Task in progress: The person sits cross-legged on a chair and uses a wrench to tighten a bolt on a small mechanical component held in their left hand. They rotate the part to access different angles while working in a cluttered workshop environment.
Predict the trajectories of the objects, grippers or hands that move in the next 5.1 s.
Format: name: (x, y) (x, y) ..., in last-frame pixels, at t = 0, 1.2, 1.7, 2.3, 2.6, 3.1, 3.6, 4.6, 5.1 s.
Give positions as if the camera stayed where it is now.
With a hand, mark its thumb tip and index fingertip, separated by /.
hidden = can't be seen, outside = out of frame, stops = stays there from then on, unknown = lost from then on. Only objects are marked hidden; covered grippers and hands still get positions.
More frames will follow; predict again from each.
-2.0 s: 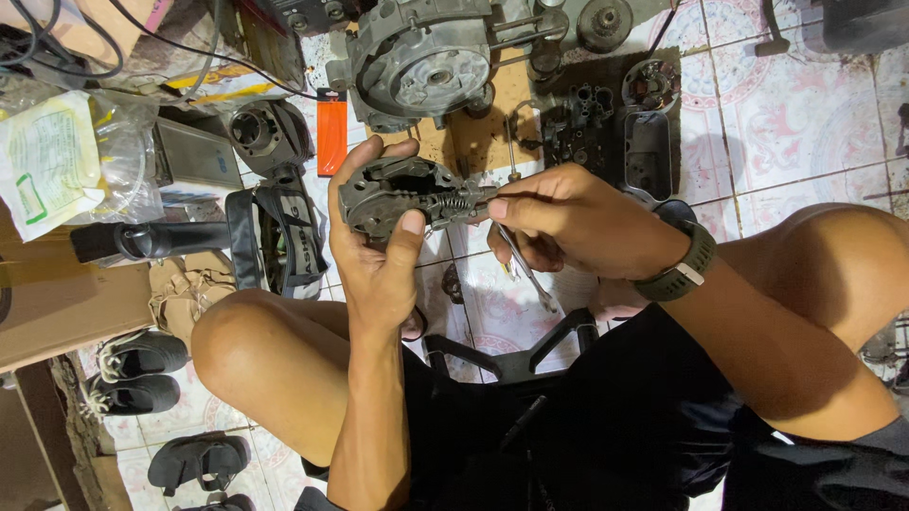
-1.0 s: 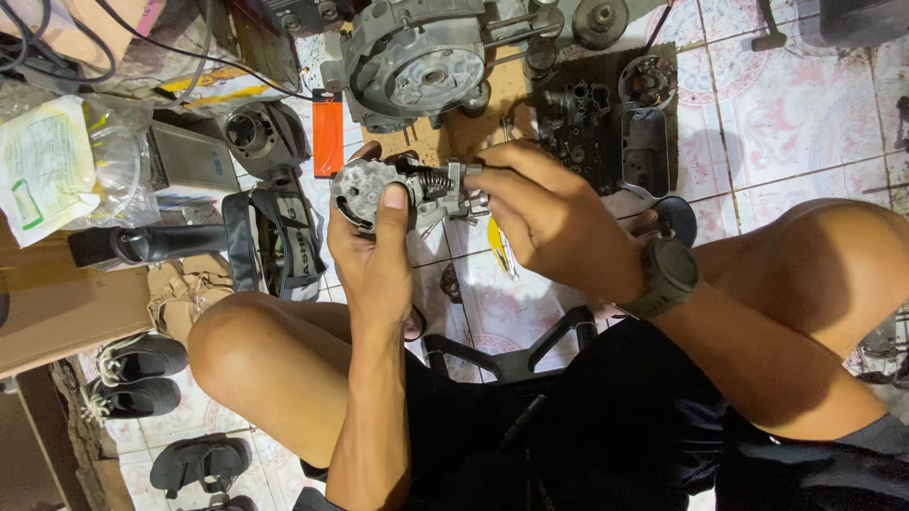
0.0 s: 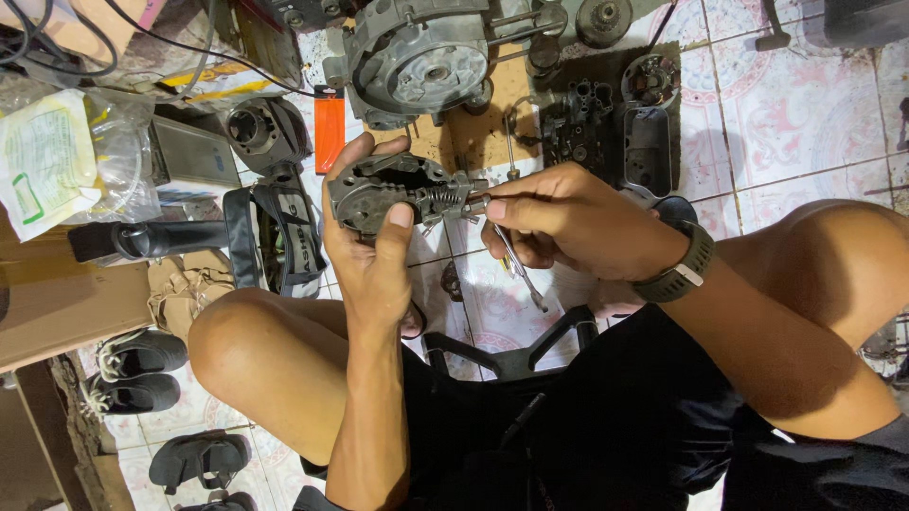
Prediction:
silver socket wrench: (514, 257) (512, 208) (506, 231) (517, 255) (514, 258) (490, 201) (502, 180) (517, 260) (517, 257)
left hand: (403, 206)/(359, 142) (399, 195)/(371, 151) (383, 187)/(364, 147) (402, 206)/(366, 143) (409, 209)/(373, 144) (392, 187)/(374, 150) (373, 186)/(361, 154) (401, 211)/(361, 143) (406, 221)/(363, 147)
right hand: (497, 211)/(481, 230) (490, 209)/(469, 193) (491, 205)/(478, 199) (484, 211)/(499, 261) (479, 221)/(480, 255) (493, 202)/(470, 183) (499, 190)/(475, 161) (488, 212)/(459, 230) (484, 209)/(512, 268)

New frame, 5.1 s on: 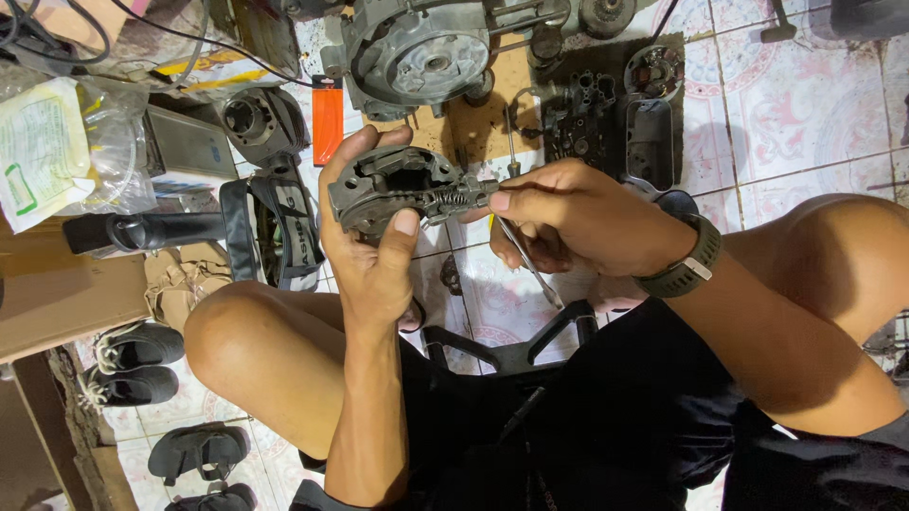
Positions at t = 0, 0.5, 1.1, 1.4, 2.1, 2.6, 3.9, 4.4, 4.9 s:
silver socket wrench: (521, 251) (489, 200) (509, 245) (510, 251) (496, 194) (509, 237) (487, 196) (506, 250) (519, 259)
left hand: (408, 214)/(364, 137) (399, 183)/(376, 139) (390, 183)/(364, 135) (396, 191)/(361, 132) (398, 181)/(375, 139) (383, 182)/(360, 135) (388, 178)/(372, 144) (389, 189)/(359, 135) (402, 206)/(366, 135)
right hand: (487, 202)/(516, 262) (498, 197)/(475, 179) (494, 205)/(465, 171) (490, 210)/(460, 182) (491, 197)/(476, 174) (490, 204)/(496, 247) (502, 186)/(475, 172) (489, 217)/(454, 208) (485, 212)/(506, 263)

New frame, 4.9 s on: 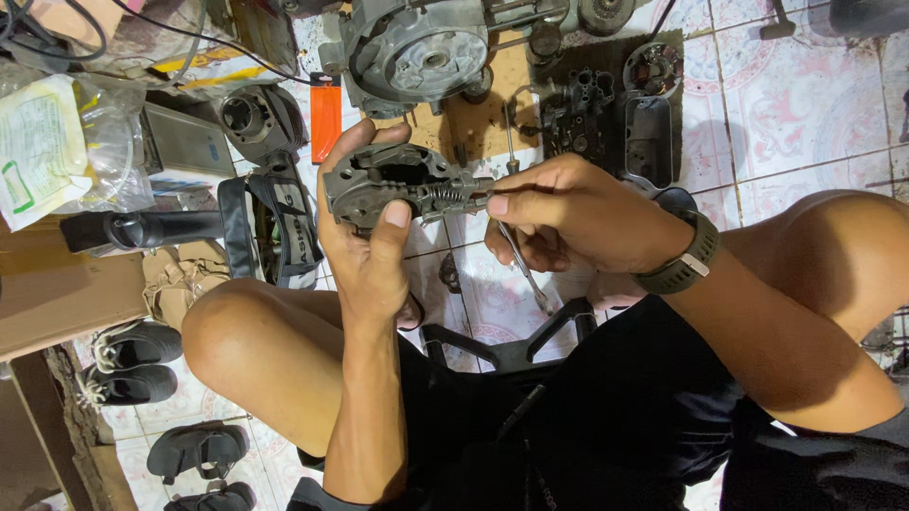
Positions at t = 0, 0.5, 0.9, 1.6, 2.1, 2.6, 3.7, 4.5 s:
silver socket wrench: (518, 255) (506, 206) (493, 183) (510, 250) (515, 256) (490, 193) (513, 251) (514, 249)
left hand: (400, 202)/(364, 131) (400, 191)/(373, 132) (385, 176)/(374, 133) (393, 197)/(358, 131) (403, 214)/(364, 134) (393, 178)/(374, 134) (401, 201)/(363, 133) (407, 215)/(368, 136)
right hand: (484, 209)/(505, 260) (491, 215)/(471, 194) (496, 184)/(479, 158) (486, 204)/(504, 251) (481, 210)/(519, 249) (500, 189)/(474, 172) (487, 203)/(531, 236) (484, 207)/(501, 259)

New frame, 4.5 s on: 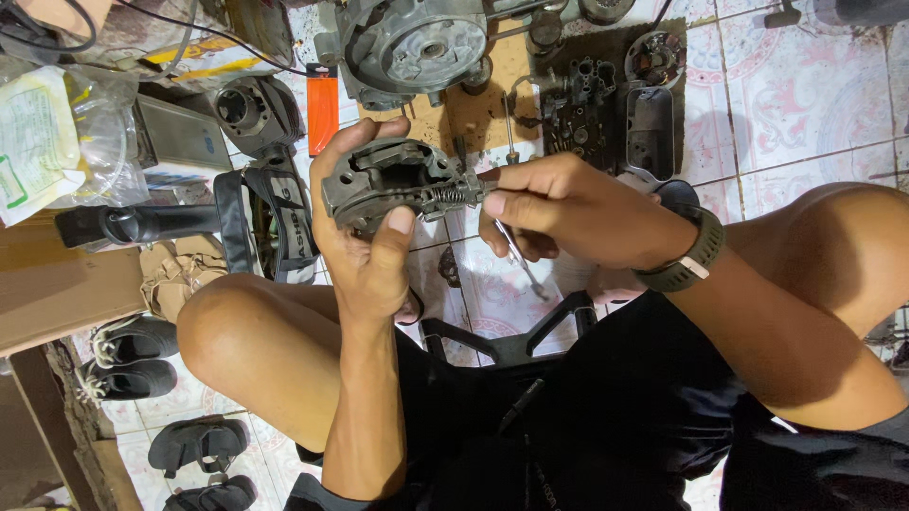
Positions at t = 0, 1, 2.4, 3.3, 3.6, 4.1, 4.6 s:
small metal engine part with spring: (393, 186) (380, 172) (376, 171) (386, 180) (390, 177) (375, 167) (383, 174)
silver socket wrench: (513, 246) (507, 237) (504, 219) (508, 252) (502, 197) (518, 154) (503, 239)
left hand: (403, 212)/(362, 130) (376, 176)/(352, 124) (368, 170)/(356, 126) (389, 200)/(357, 123) (389, 178)/(367, 124) (362, 167)/(357, 127) (383, 181)/(356, 122)
right hand: (482, 203)/(500, 255) (491, 199)/(457, 165) (498, 194)/(471, 181) (484, 209)/(499, 248) (495, 205)/(472, 169) (511, 164)/(483, 137) (489, 200)/(453, 175)

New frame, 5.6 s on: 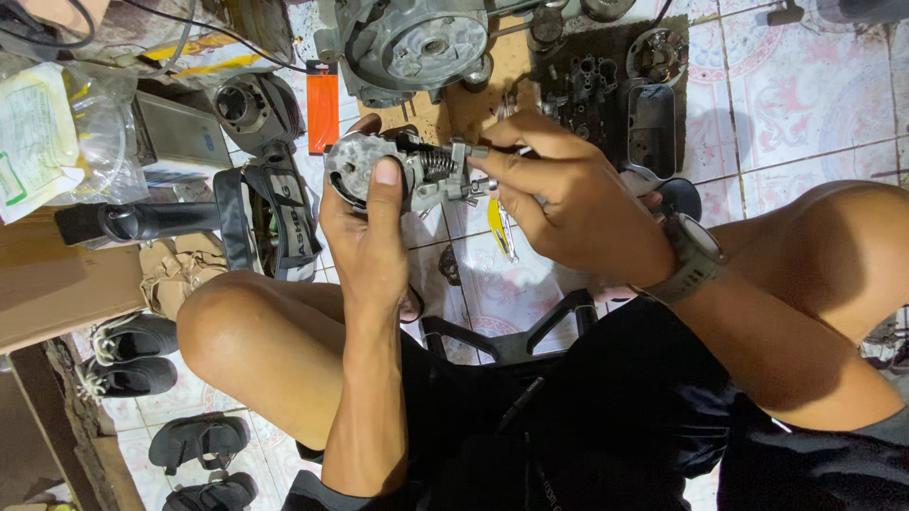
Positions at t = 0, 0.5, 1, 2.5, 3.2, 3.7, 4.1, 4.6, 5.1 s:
silver socket wrench: (490, 185) (515, 153) (515, 247) (502, 214) (514, 248) (508, 189) (491, 175) (508, 238) (513, 250)
left hand: (386, 164)/(368, 125) (361, 167)/(354, 126) (385, 193)/(352, 118) (359, 167)/(348, 123) (384, 197)/(353, 121) (385, 172)/(362, 122) (364, 163)/(362, 129) (376, 177)/(352, 118) (386, 191)/(357, 120)
right hand: (500, 185)/(471, 159) (514, 168)/(488, 107) (488, 197)/(494, 237) (497, 188)/(491, 223) (488, 206)/(514, 243) (489, 198)/(476, 157) (496, 166)/(478, 138) (484, 194)/(493, 243) (486, 198)/(495, 240)

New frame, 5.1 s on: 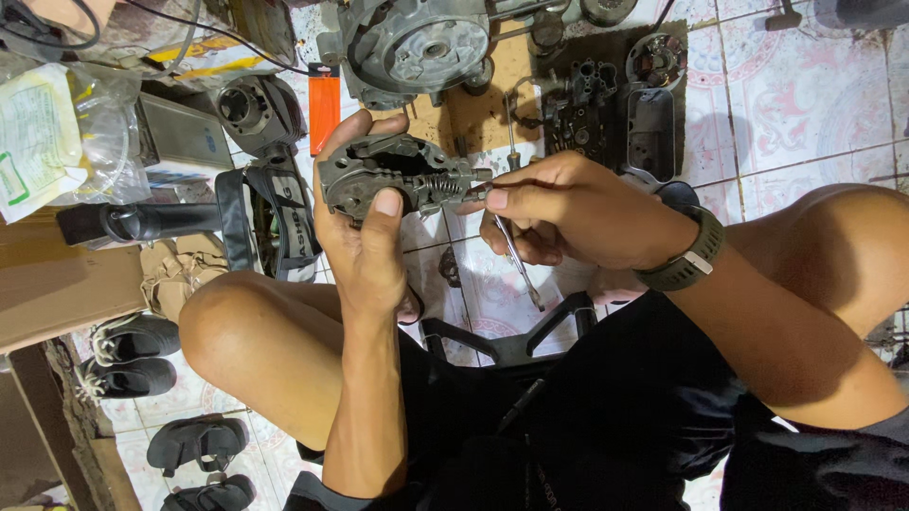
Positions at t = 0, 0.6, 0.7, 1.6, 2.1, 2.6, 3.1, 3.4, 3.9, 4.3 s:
small metal engine part with spring: (388, 177) (395, 174) (396, 173) (395, 175) (359, 168) (372, 167) (391, 176) (388, 172) (358, 168) (399, 179)
silver socket wrench: (514, 251) (499, 181) (499, 169) (502, 169) (462, 160) (484, 176) (498, 173) (487, 181) (474, 174) (506, 173)
left hand: (390, 192)/(361, 122) (392, 170)/(383, 126) (395, 169)/(386, 128) (394, 167)/(370, 140) (344, 157)/(336, 136) (354, 158)/(368, 143) (390, 169)/(374, 147) (386, 165)/(362, 146) (346, 161)/(339, 137) (401, 169)/(392, 152)
right hand: (488, 200)/(495, 242) (501, 201)/(486, 174) (502, 191)/(494, 159) (523, 130)/(501, 108) (512, 199)/(476, 157) (490, 184)/(483, 166) (500, 136)/(512, 121) (525, 167)/(494, 143) (493, 202)/(479, 163) (519, 155)/(506, 137)

